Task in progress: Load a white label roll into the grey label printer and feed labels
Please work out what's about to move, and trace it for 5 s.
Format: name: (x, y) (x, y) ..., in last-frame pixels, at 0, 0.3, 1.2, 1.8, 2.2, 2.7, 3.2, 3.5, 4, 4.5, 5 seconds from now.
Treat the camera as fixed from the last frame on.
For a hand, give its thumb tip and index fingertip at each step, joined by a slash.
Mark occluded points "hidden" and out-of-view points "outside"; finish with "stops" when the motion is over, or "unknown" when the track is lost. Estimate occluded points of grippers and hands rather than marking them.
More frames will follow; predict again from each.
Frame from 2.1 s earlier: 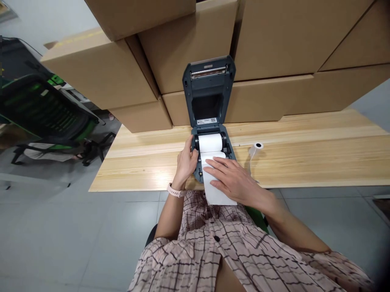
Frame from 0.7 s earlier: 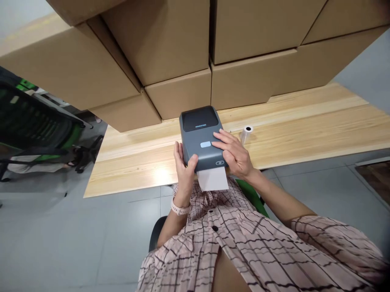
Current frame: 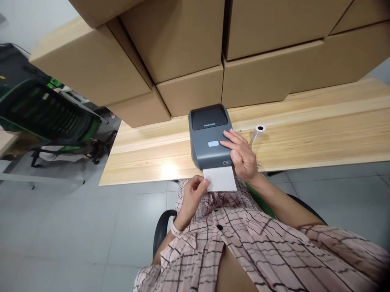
grey label printer: (211, 137) (210, 137) (213, 133) (207, 112) stops
large white label roll: hidden hidden hidden (210, 130) (210, 130) (209, 131) (258, 85) (240, 106) (238, 109) stops
small white paper roll: (259, 132) (259, 132) (259, 132) (259, 132) (259, 132) (259, 132) (259, 132) (252, 134) (239, 138) (220, 143) (208, 140)
left hand: (207, 174)/(205, 180) (219, 177)/(218, 186) (197, 165)/(188, 144) (198, 135)/(189, 124) (195, 140)/(193, 127) (194, 140)/(193, 127) (194, 140)/(193, 127) (195, 140)/(194, 128) (195, 140)/(194, 127) (195, 139)/(194, 127) (198, 136)/(190, 123)
right hand: (233, 151)/(218, 142) (228, 151)/(215, 143) (240, 158)/(235, 134) (217, 49)/(217, 25) (207, 86)/(206, 74) (215, 140)/(197, 123) (248, 103)/(249, 78) (234, 116)/(234, 98) (255, 138)/(252, 133) (233, 152)/(220, 149) (206, 138)/(203, 141)

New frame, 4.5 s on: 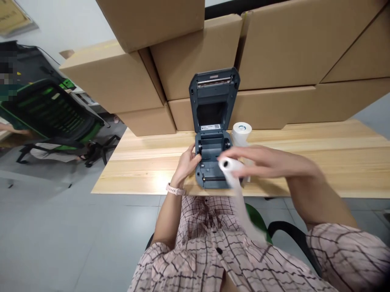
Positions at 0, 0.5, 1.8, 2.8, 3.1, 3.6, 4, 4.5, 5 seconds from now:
grey label printer: (213, 132) (214, 131) (216, 129) (216, 129) (216, 129) (216, 129) (216, 129) (220, 131) (217, 157)
small white paper roll: (230, 166) (215, 160) (216, 158) (215, 159) (215, 158) (215, 158) (216, 157) (219, 158) hidden
left hand: (200, 156)/(199, 143) (203, 153)/(196, 139) (217, 172)/(224, 169) (216, 178)/(228, 169) (216, 179)/(229, 171) (215, 182)/(227, 175) (217, 182)/(228, 176) (217, 188)/(228, 183) (208, 205)/(208, 193)
right hand: (240, 175)/(226, 170) (211, 157)/(207, 158) (213, 157)/(209, 157) (215, 156)/(211, 157) (216, 156)/(205, 154) (216, 156)/(204, 155) (215, 151)/(208, 150) (241, 55)/(220, 71) (240, 169)/(223, 160)

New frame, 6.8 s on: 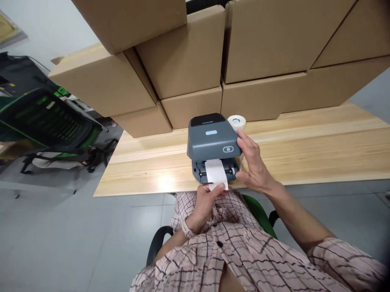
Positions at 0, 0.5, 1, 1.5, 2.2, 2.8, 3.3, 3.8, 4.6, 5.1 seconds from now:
grey label printer: (213, 144) (208, 129) (208, 125) (207, 128) (208, 127) (208, 126) (205, 123) (206, 126) stops
large white label roll: (236, 124) (236, 124) (236, 124) (236, 124) (236, 124) (235, 126) (215, 137) (210, 145) stops
small white paper roll: (213, 163) (211, 157) (210, 151) (210, 153) (262, 145) (253, 145) stops
right hand: (235, 174)/(235, 138) (214, 70)/(217, 54) (206, 146)/(206, 149) (209, 152)/(209, 154) (262, 149)/(255, 140) (238, 133)/(231, 117) (217, 148)/(205, 133) (201, 157)/(201, 145) (208, 188)/(201, 170) (209, 189)/(201, 171)

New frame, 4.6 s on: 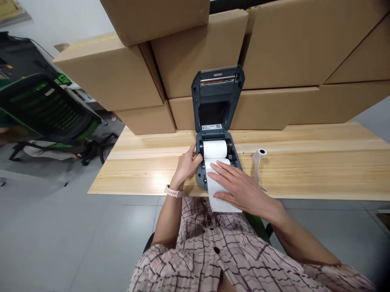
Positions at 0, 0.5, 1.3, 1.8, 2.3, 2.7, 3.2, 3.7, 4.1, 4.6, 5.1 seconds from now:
grey label printer: (216, 131) (216, 131) (215, 132) (220, 158) (220, 155) (220, 159) (220, 159) (221, 157) (219, 158) (220, 145) (218, 133)
left hand: (200, 156)/(198, 140) (200, 154)/(195, 142) (216, 184)/(188, 162) (198, 173)/(184, 154) (210, 169)/(198, 153) (214, 197)/(210, 201) (211, 195)/(210, 209) (201, 180)/(195, 161) (199, 184)/(194, 165) (186, 142)/(187, 130) (201, 158)/(199, 144)
right hand: (212, 195)/(206, 176) (213, 197)/(205, 176) (250, 54)/(225, 69) (244, 173)/(226, 161) (241, 175)/(235, 157) (240, 174)/(230, 159) (231, 172)/(218, 166) (258, 175)/(250, 152) (251, 184)/(244, 161) (245, 137)/(253, 105) (228, 83)/(235, 63)

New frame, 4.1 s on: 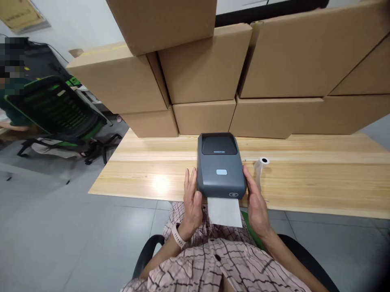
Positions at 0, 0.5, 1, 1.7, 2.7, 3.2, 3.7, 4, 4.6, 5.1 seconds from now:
grey label printer: (220, 165) (221, 153) (220, 140) (219, 140) (219, 140) (218, 140) stops
large white label roll: (216, 156) (216, 156) (216, 156) (215, 158) (245, 139) stops
small white paper roll: (263, 163) (263, 163) (263, 163) (263, 163) (263, 163) (263, 163) (307, 177) (215, 165) stops
left hand: (198, 190)/(195, 171) (188, 147)/(189, 136) (202, 164)/(200, 150) (200, 164)/(203, 154) (201, 164)/(204, 153) (201, 164)/(204, 152) (201, 164)/(203, 150) (201, 163)/(200, 149) (203, 159)/(199, 148) (203, 159)/(199, 148)
right hand: (251, 193)/(246, 170) (247, 146)/(255, 115) (231, 92)/(239, 72) (214, 165)/(200, 140) (241, 143)/(241, 119) (267, 160)/(258, 144) (289, 183)/(264, 175) (215, 169)/(206, 163) (213, 169)/(204, 160) (219, 184)/(207, 180)

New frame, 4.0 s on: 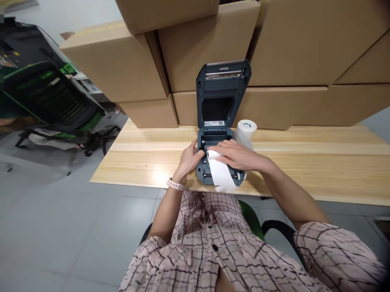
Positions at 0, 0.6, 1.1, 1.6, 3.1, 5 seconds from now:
grey label printer: (219, 127) (218, 127) (218, 127) (217, 127) (219, 129) (220, 153)
left hand: (201, 152)/(200, 139) (203, 149)/(199, 138) (203, 149)/(199, 138) (205, 148)/(200, 138) (195, 171)/(188, 158) (227, 187)/(222, 199)
right hand: (215, 157)/(206, 152) (213, 157)/(204, 149) (218, 172)/(207, 168) (218, 180)/(207, 173) (261, 46)/(236, 56) (220, 172)/(217, 162)

